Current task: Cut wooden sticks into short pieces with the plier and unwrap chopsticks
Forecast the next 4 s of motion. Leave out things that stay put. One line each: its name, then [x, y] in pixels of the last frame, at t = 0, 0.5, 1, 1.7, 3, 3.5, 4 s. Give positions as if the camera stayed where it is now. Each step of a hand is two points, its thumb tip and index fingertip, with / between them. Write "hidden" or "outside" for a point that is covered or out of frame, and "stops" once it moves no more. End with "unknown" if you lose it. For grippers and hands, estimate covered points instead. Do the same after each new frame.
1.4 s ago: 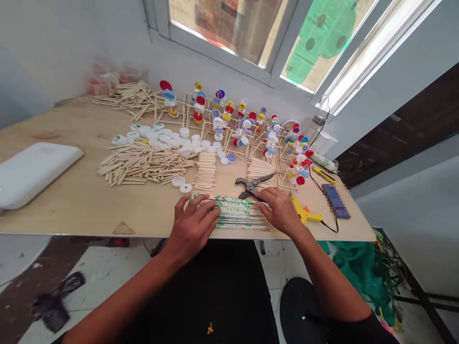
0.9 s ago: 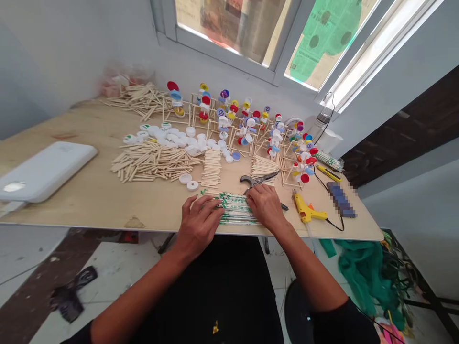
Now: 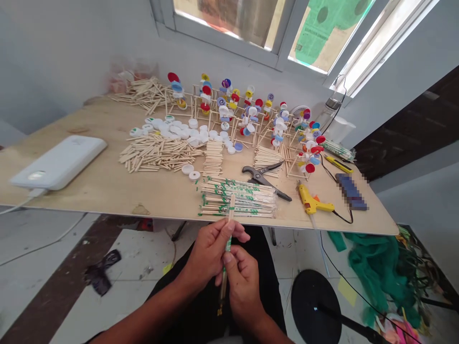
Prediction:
pair of wooden chopsticks: [227, 253] [228, 235] [304, 241] [269, 260] [261, 264] [330, 257] [265, 247]
pair of wooden chopsticks: hidden hidden hidden hidden [257, 239] [317, 253] [261, 236]
bunch of green-printed plastic wrappers: hidden hidden hidden hidden [245, 248] [219, 272] hidden
left hand: [237, 222]/[243, 232] [232, 250]/[232, 267] [223, 281]/[207, 304] [238, 181]/[236, 185] [253, 253]/[246, 271] [211, 275]/[206, 289] [237, 187]/[238, 188]
right hand: [226, 250]/[217, 266] [254, 244]/[245, 233] [343, 223]/[330, 228] [286, 219]/[278, 225] [260, 235]/[253, 244] [361, 231]/[347, 235] [291, 199]/[282, 206]

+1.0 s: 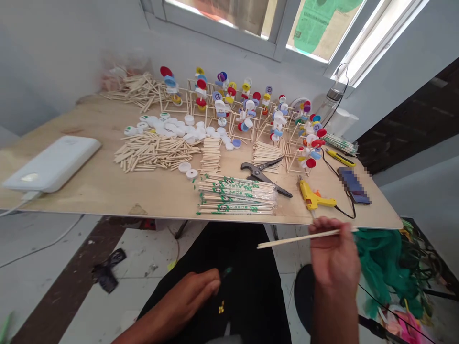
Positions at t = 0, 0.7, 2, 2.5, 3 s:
pair of wooden chopsticks: [305, 238] [269, 259] [261, 262] [332, 254] [264, 245]
pair of wooden chopsticks: hidden hidden [256, 237] [319, 251] [260, 234]
bunch of green-printed plastic wrappers: hidden hidden [244, 246] [218, 271] hidden
left hand: [223, 280]/[207, 303] [236, 177]/[234, 182] [252, 252]/[246, 269] [209, 275]/[206, 288] [235, 184]/[236, 185]
right hand: [346, 220]/[332, 225] [286, 216]/[277, 222] [259, 233]/[253, 242] [365, 227]/[350, 231] [290, 195]/[282, 203]

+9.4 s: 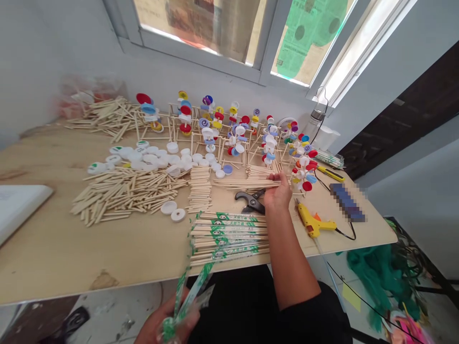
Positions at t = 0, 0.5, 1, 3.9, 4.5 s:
bunch of green-printed plastic wrappers: hidden hidden [182, 306] [132, 304] [153, 299]
right hand: [283, 170]/[281, 176] [282, 184]/[288, 178] [251, 215]/[247, 215] [271, 185]/[270, 186] [274, 193]/[277, 186]

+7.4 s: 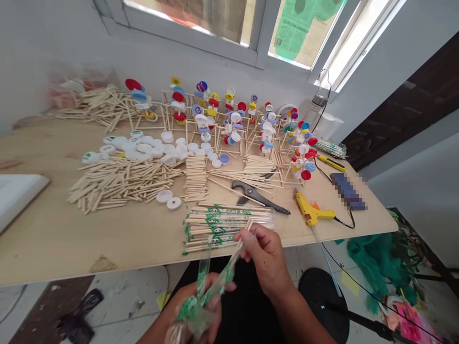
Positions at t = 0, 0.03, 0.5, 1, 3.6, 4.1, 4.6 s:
bunch of green-printed plastic wrappers: [196, 301] [196, 301] [172, 292] [166, 292] [209, 300] [166, 287] [163, 292]
pair of wooden chopsticks: [231, 262] [232, 260] [278, 178] [250, 182] hidden hidden hidden
pair of wooden chopsticks: hidden hidden hidden hidden [243, 254] [265, 176] [249, 186]
right hand: [247, 226]/[240, 239] [248, 225]/[241, 239] [301, 172]/[297, 177] [273, 178]/[279, 171] [258, 223]/[250, 235] [289, 171]/[284, 174] [270, 190]/[270, 183]

